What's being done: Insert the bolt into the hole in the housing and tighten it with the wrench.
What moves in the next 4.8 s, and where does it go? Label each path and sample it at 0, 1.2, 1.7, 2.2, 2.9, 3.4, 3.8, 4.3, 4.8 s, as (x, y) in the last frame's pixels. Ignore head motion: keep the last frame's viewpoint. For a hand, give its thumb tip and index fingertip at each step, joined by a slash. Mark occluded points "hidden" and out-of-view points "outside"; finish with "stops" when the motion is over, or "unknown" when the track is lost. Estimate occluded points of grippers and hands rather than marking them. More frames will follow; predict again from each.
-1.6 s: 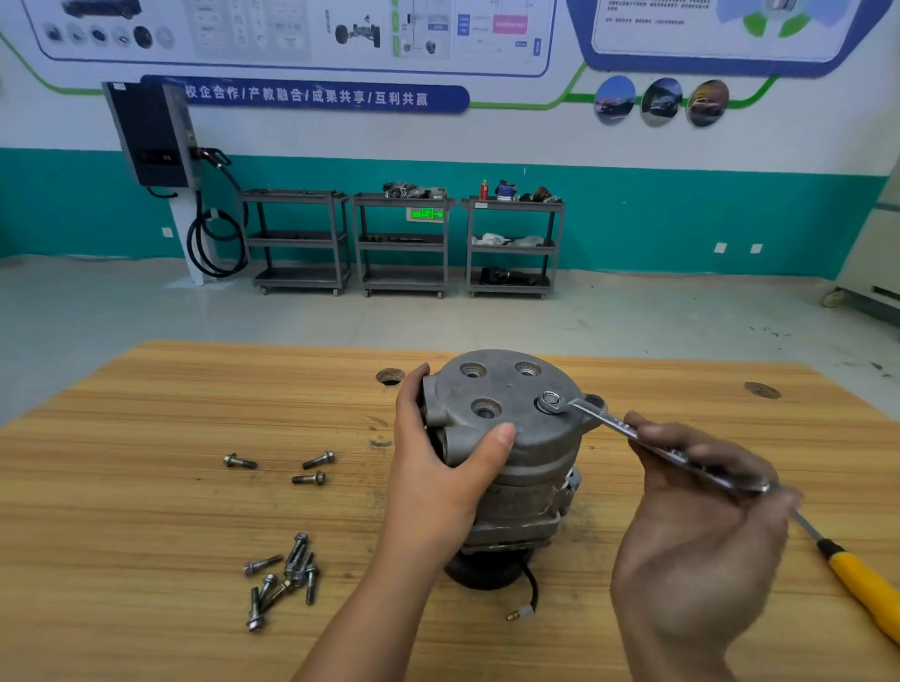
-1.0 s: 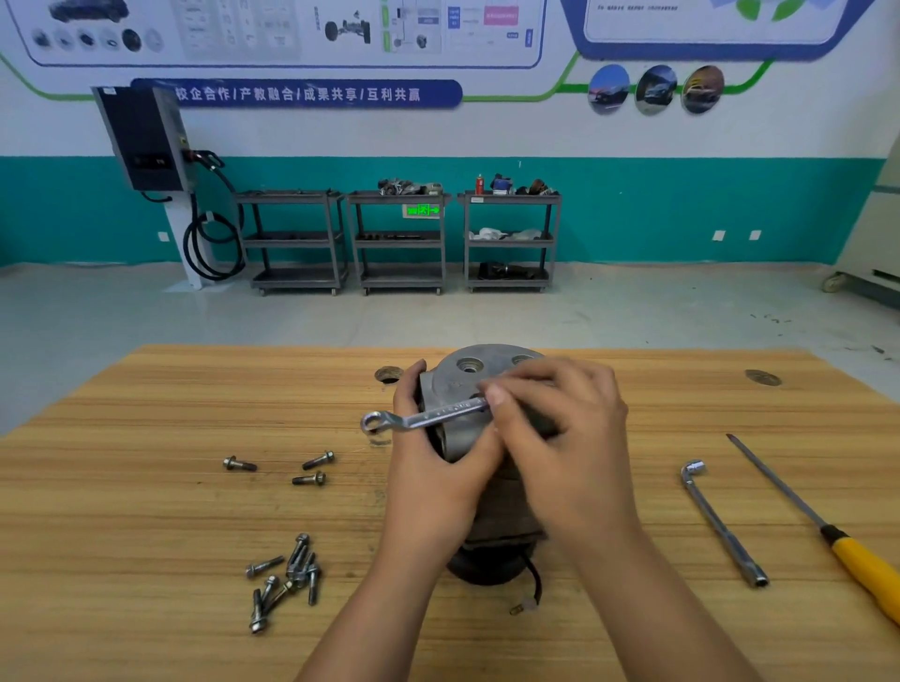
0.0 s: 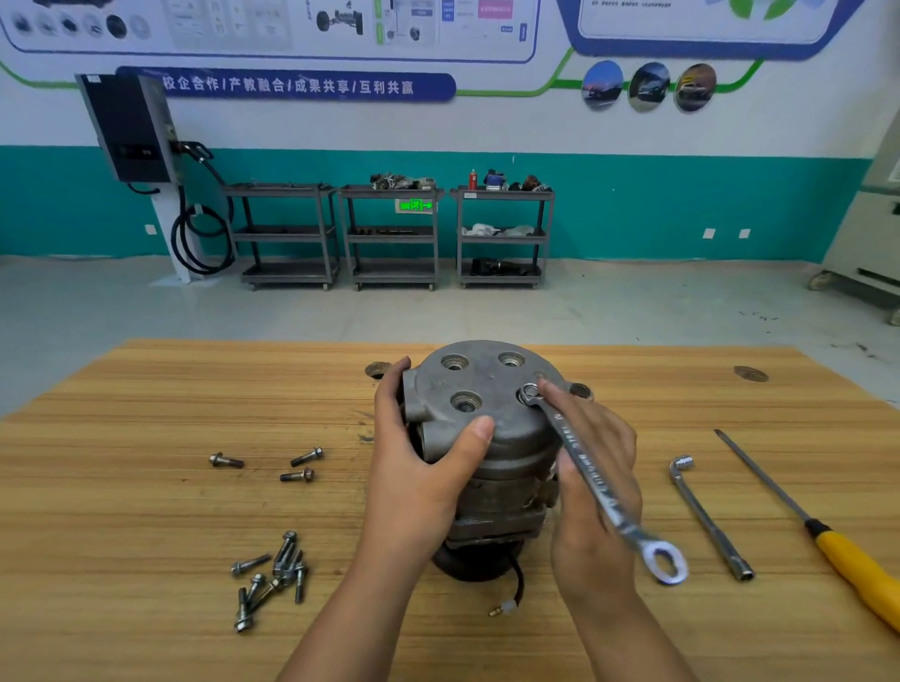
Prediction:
silver double ring wrench: (591, 471) (603, 472) (475, 450) (427, 393) (435, 384) (580, 269) (584, 402) stops
short hex flange bolt: (298, 475) (298, 475) (298, 475) (298, 475) (298, 475) (298, 475) (298, 475) (370, 414) (471, 330)
left hand: (490, 425)/(419, 352) (492, 428)/(420, 349) (513, 432)/(416, 350) (485, 437)/(418, 348) (490, 437)/(430, 355) (490, 440)/(413, 348) (378, 385)/(354, 354) (309, 472)/(313, 461) (476, 324)/(476, 308)
right hand: (553, 429)/(534, 384) (555, 426)/(554, 385) (490, 420)/(484, 378) (430, 383)/(467, 383) (432, 386)/(472, 384) (536, 288)/(542, 307) (551, 389)/(528, 360) stops

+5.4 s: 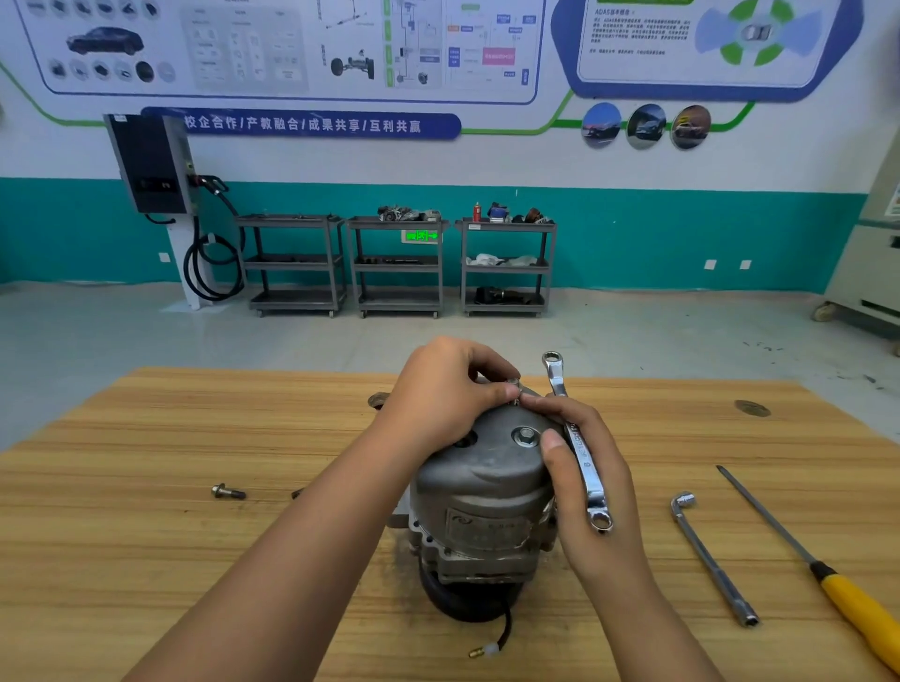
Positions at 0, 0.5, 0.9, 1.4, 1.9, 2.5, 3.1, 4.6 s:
silver double ring wrench: (577, 440) (636, 341) (592, 334) (573, 342) (579, 351) (565, 347) (605, 383) (464, 347)
left hand: (519, 381)/(520, 373) (515, 388)/(511, 365) (513, 386)/(506, 377) (518, 388)/(509, 373) (515, 388)/(508, 382) (517, 389)/(510, 385) (500, 394)/(467, 366) (457, 441)/(435, 377)
right hand: (547, 428)/(525, 400) (594, 336)/(583, 328) (567, 319)/(562, 319) (555, 329)/(544, 342) (556, 341)/(554, 351) (536, 339)/(531, 346) (571, 378)/(572, 376) (474, 354)/(474, 362)

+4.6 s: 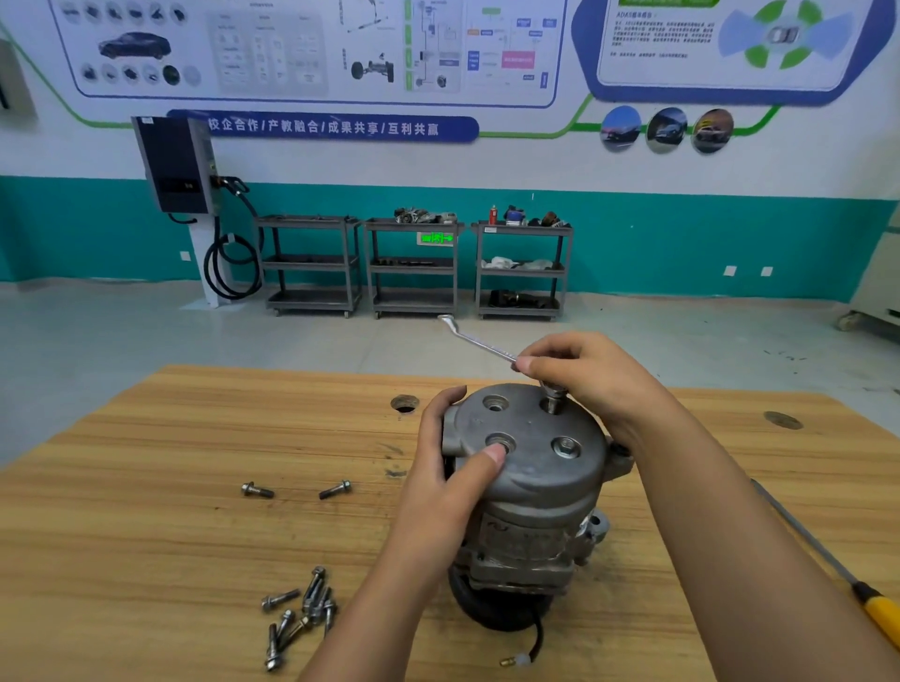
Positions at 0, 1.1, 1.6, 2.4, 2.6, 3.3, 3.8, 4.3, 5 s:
silver double ring wrench: (501, 353) (654, 437) (482, 403) (660, 427) (568, 455) (617, 370) (489, 412) (578, 362) (547, 449)
right hand: (510, 360)/(510, 368) (619, 447)/(630, 423) (477, 398)/(484, 389) (599, 401)/(603, 392) (571, 438)/(553, 398) (566, 367)/(560, 373) (534, 415)/(532, 398) (534, 366)/(532, 377) (546, 428)/(533, 416)

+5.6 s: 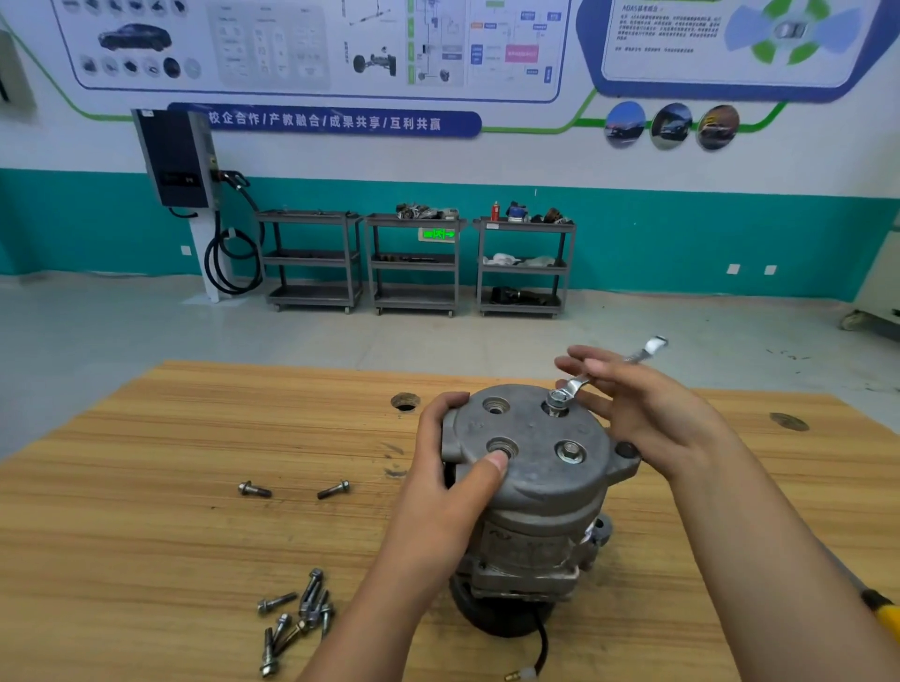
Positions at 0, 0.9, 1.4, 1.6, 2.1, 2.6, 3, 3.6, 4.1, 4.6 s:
silver double ring wrench: (609, 368) (490, 366) (629, 382) (662, 427) (498, 431) (569, 360) (662, 426) (474, 390) (621, 378) (577, 467)
right hand: (582, 369)/(564, 354) (497, 364)/(516, 389) (622, 390)/(631, 372) (656, 447)/(671, 427) (512, 418)/(486, 412) (545, 363)/(543, 376) (655, 444)/(667, 429) (477, 384)/(472, 383) (579, 374)/(586, 378) (570, 468)/(555, 434)

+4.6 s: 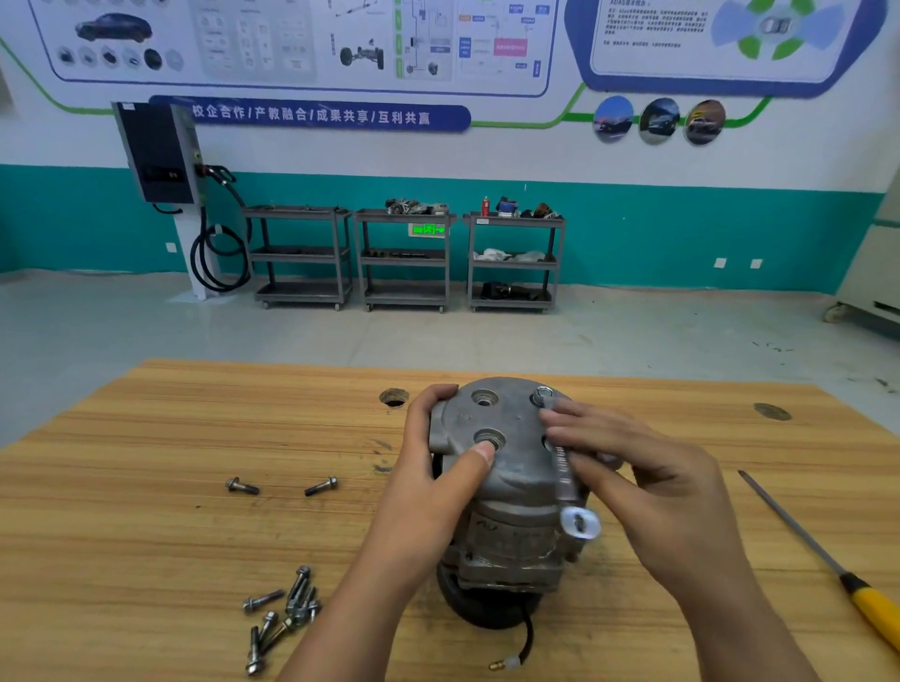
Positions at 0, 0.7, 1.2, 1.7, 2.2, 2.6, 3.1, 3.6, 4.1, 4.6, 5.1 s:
silver double ring wrench: (561, 458) (574, 360) (594, 461) (466, 408) (621, 385) (573, 463) (457, 405) (598, 370) (571, 462) (458, 409) (480, 364)
right hand: (554, 460)/(538, 427) (546, 357)/(551, 362) (561, 461)/(557, 433) (474, 395)/(473, 391) (574, 373)/(581, 370) (558, 461)/(540, 414) (459, 393)/(480, 400) (563, 370)/(558, 374) (571, 488)/(560, 436) (451, 393)/(473, 391) (493, 381)/(500, 383)

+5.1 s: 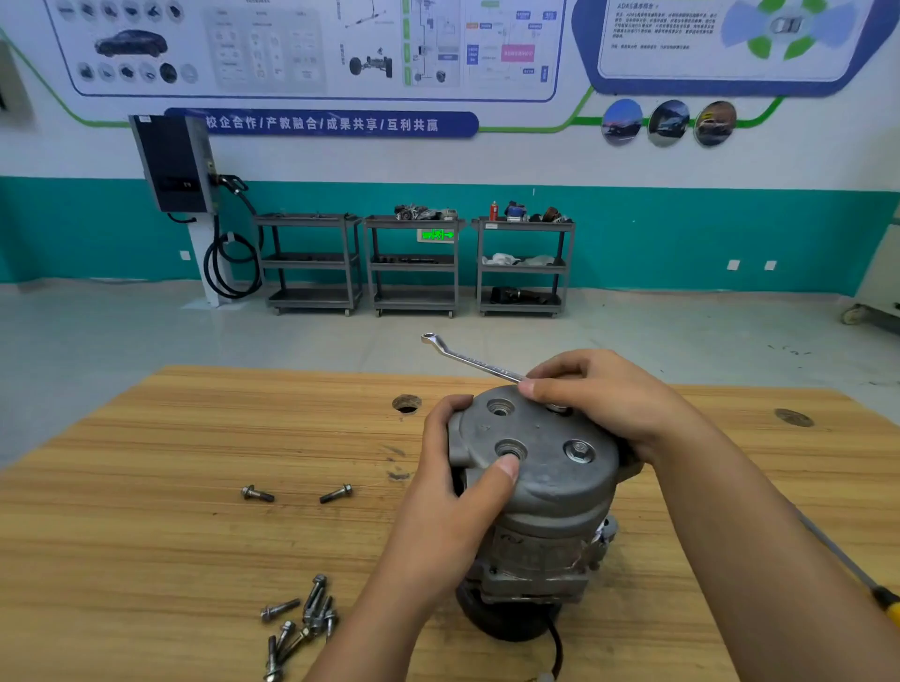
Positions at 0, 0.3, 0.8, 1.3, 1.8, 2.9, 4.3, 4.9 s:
silver double ring wrench: (496, 371) (494, 367) (506, 354) (633, 290) (619, 449) (604, 469) (608, 387) (592, 396)
short hex flange bolt: (336, 494) (336, 494) (336, 494) (336, 494) hidden (512, 425) (504, 439) (507, 438)
left hand: (513, 460)/(484, 393) (510, 459)/(484, 399) (515, 464)/(488, 400) (503, 461)/(478, 397) (343, 466)/(343, 430) (510, 418)/(520, 393) (518, 444)/(514, 434) (520, 444)/(518, 431)
right hand: (510, 389)/(517, 391) (483, 364)/(505, 385) (501, 351)/(515, 372) (604, 311)/(608, 311) (561, 409)/(533, 396) (549, 430)/(524, 410) (615, 365)/(617, 375) (577, 373)/(611, 335)

